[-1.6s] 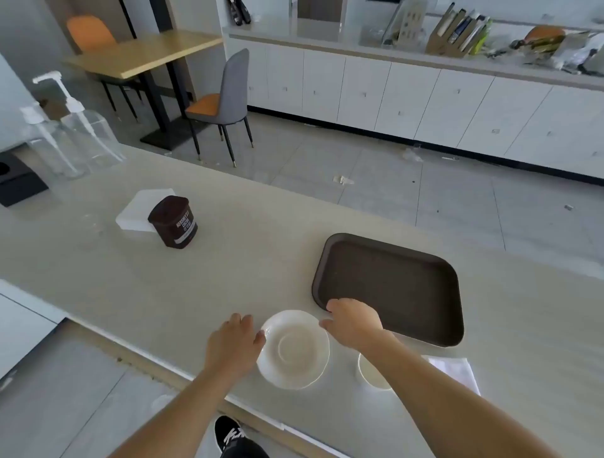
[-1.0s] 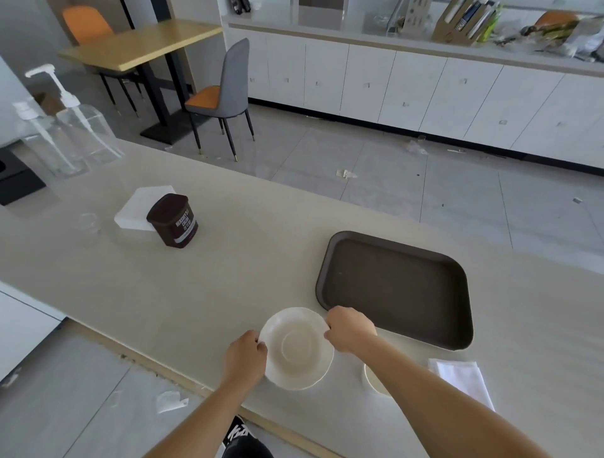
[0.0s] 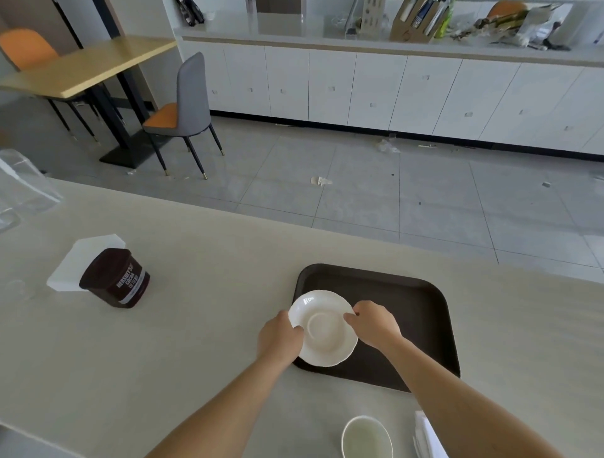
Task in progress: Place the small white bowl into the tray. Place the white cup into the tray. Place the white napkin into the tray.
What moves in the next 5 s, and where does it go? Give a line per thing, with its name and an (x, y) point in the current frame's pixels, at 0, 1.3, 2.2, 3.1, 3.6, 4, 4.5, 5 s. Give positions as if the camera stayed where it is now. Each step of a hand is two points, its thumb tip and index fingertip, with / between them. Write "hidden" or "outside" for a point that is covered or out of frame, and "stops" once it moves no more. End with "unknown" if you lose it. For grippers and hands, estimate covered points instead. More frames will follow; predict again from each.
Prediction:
white cup with handle: (367, 441) (367, 441) (363, 441) (385, 351) (382, 339) stops
folded white napkin: (430, 439) (430, 439) (430, 439) (430, 439) (430, 439) (430, 439) (430, 439) outside
left hand: (293, 328)/(292, 323) (289, 332)/(287, 335) (269, 377)/(254, 353) stops
right hand: (349, 314)/(357, 326) (357, 318)/(364, 312) outside/(388, 457) (407, 368)/(405, 362) (403, 351)/(400, 346) (403, 355)/(409, 337) (478, 427)/(484, 410) (456, 452)/(486, 444)

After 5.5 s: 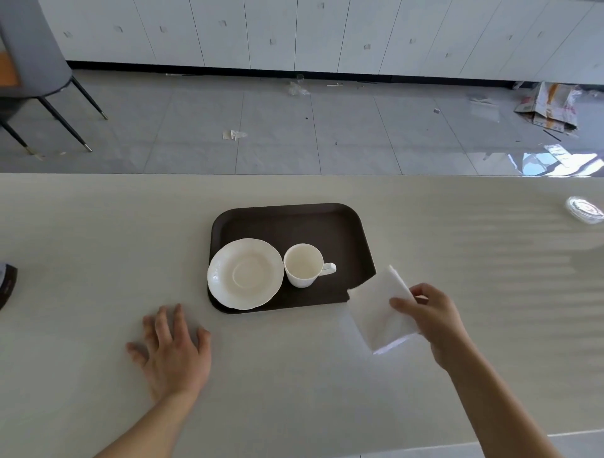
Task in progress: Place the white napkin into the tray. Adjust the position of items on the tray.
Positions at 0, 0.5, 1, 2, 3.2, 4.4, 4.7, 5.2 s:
small shallow white bowl: (245, 274) (245, 274) (245, 274) (245, 274) (245, 273) (243, 236) stops
folded white napkin: (384, 310) (360, 252) (357, 252) (340, 240) stops
right hand: (391, 303)/(401, 303) (374, 252)/(380, 247) (375, 255)/(373, 241) (326, 267)/(324, 268) (266, 247)/(264, 246) (274, 231)/(276, 228) (273, 233)/(275, 231) (272, 227)/(275, 228)

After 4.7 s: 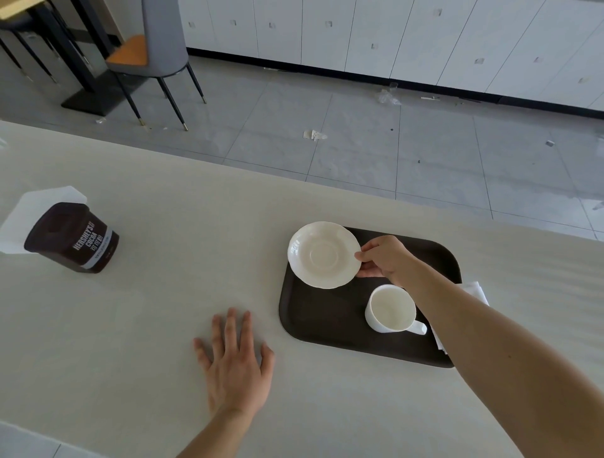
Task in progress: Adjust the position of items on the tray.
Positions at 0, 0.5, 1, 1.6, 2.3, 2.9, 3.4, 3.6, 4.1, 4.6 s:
white cup with handle: (391, 309) (391, 309) (391, 309) (391, 303) (390, 268) (387, 266) (387, 260) stops
folded white napkin: (472, 295) (472, 295) (472, 295) (472, 295) (472, 295) (472, 295) (472, 295) (472, 295) (472, 295) (470, 325)
right hand: (356, 259)/(358, 257) (358, 253)/(359, 255) (441, 315)/(423, 314) (410, 325)/(410, 329) (394, 285)/(401, 307) (385, 285)/(384, 297) (383, 279)/(383, 291) (381, 279)/(381, 290) (402, 287)/(403, 295) (488, 316)/(503, 310)

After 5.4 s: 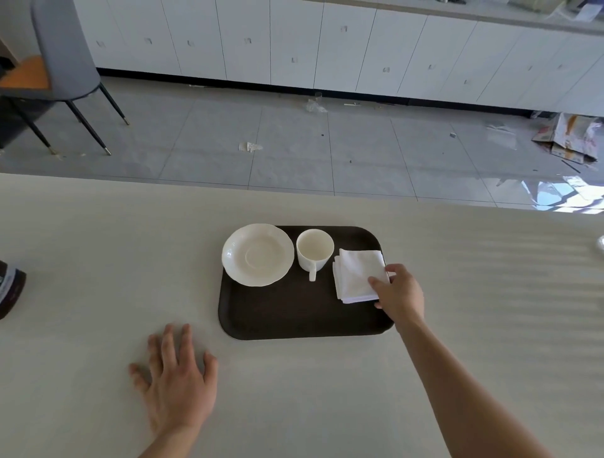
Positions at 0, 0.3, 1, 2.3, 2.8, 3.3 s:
folded white napkin: (361, 276) (361, 275) (356, 266) (353, 259) stops
right hand: (374, 278)/(384, 268) (363, 300)/(370, 279) (362, 289)/(356, 278) (338, 284)/(341, 244) (346, 281)/(339, 258) (336, 281)/(337, 245)

